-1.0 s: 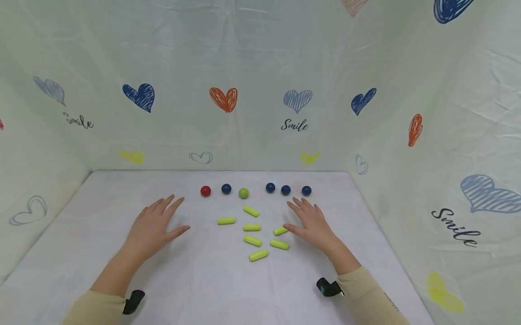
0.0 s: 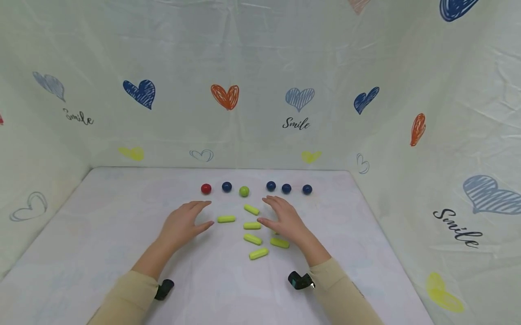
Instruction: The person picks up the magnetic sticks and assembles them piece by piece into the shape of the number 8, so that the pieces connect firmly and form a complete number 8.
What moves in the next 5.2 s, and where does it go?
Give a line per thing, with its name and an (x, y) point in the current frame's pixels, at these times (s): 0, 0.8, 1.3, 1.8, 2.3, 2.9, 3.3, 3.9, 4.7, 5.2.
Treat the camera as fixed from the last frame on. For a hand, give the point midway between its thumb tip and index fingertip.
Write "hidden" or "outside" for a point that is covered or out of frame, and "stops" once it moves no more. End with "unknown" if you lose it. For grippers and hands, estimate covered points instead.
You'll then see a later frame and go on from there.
yellow-green magnetic stick: (226, 219) (226, 219) (226, 219) (227, 219) (226, 217) (223, 210) (224, 206) (223, 203) (227, 200) (231, 200)
left hand: (207, 215) (218, 216) (219, 219) (218, 222) (219, 220) (214, 213) (215, 211) (215, 207) (220, 204) (223, 204)
right hand: (258, 211) (248, 204) (244, 202) (244, 201) (247, 196) (243, 194) (240, 192) (239, 192) (241, 190) (245, 197)

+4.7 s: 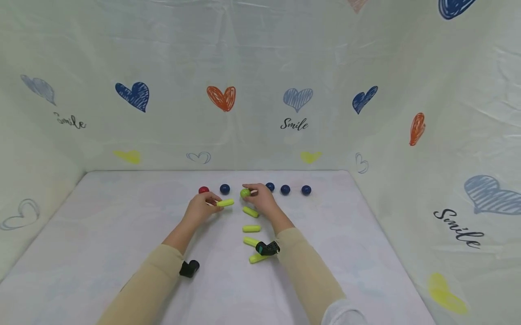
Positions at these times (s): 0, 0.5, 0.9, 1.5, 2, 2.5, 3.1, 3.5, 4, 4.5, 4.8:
left hand: (218, 207) (222, 207) (225, 206) (224, 205) (222, 200) (213, 194) (203, 192) (202, 192) (199, 191) (201, 194) (204, 197)
right hand: (239, 193) (243, 199) (242, 202) (240, 203) (237, 199) (237, 195) (236, 198) stops

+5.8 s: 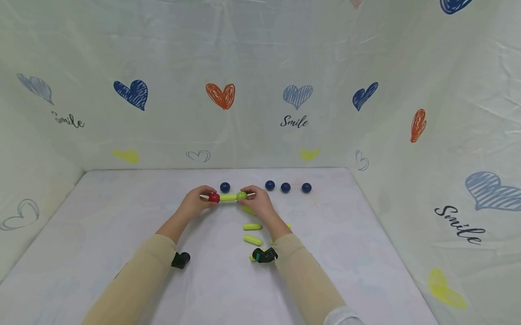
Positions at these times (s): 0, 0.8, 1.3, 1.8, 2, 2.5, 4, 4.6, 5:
yellow-green magnetic stick: (249, 210) (249, 210) (249, 210) (249, 210) (249, 210) (249, 210) (226, 210) (216, 213) (211, 213)
right hand: (235, 197) (232, 198) (232, 198) (237, 199) (239, 200) (244, 207) (220, 209) (211, 210) (207, 211)

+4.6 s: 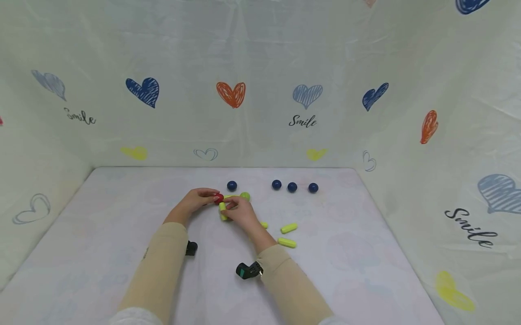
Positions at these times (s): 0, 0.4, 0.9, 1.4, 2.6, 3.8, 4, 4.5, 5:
right hand: (219, 208) (214, 209) (213, 209) (213, 209) (225, 190) (226, 186) stops

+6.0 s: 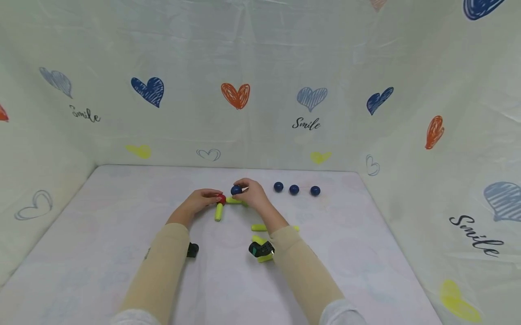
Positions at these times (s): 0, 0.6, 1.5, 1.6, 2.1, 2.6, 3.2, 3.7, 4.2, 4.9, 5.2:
dark blue magnetic ball: (236, 190) (234, 202) (227, 216) (226, 218) (219, 224) stops
right hand: (229, 192) (228, 203) (221, 218) (220, 220) (214, 226) (213, 226) (213, 226) (213, 225) (221, 224) (243, 221) (249, 221)

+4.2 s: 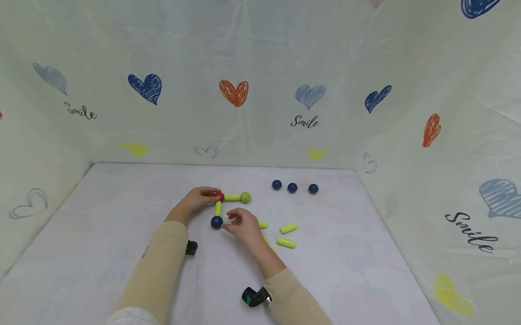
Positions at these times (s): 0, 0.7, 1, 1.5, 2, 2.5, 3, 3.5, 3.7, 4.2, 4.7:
yellow-green magnetic stick: (262, 226) (262, 226) (262, 226) (262, 226) (257, 224) (256, 224) (247, 220) (238, 220) (235, 220) (231, 221) (230, 221)
right hand: (220, 222) (241, 219) (248, 220) (252, 224) (251, 227) (249, 228) (239, 224) (230, 224) (227, 224) (223, 223) (222, 224)

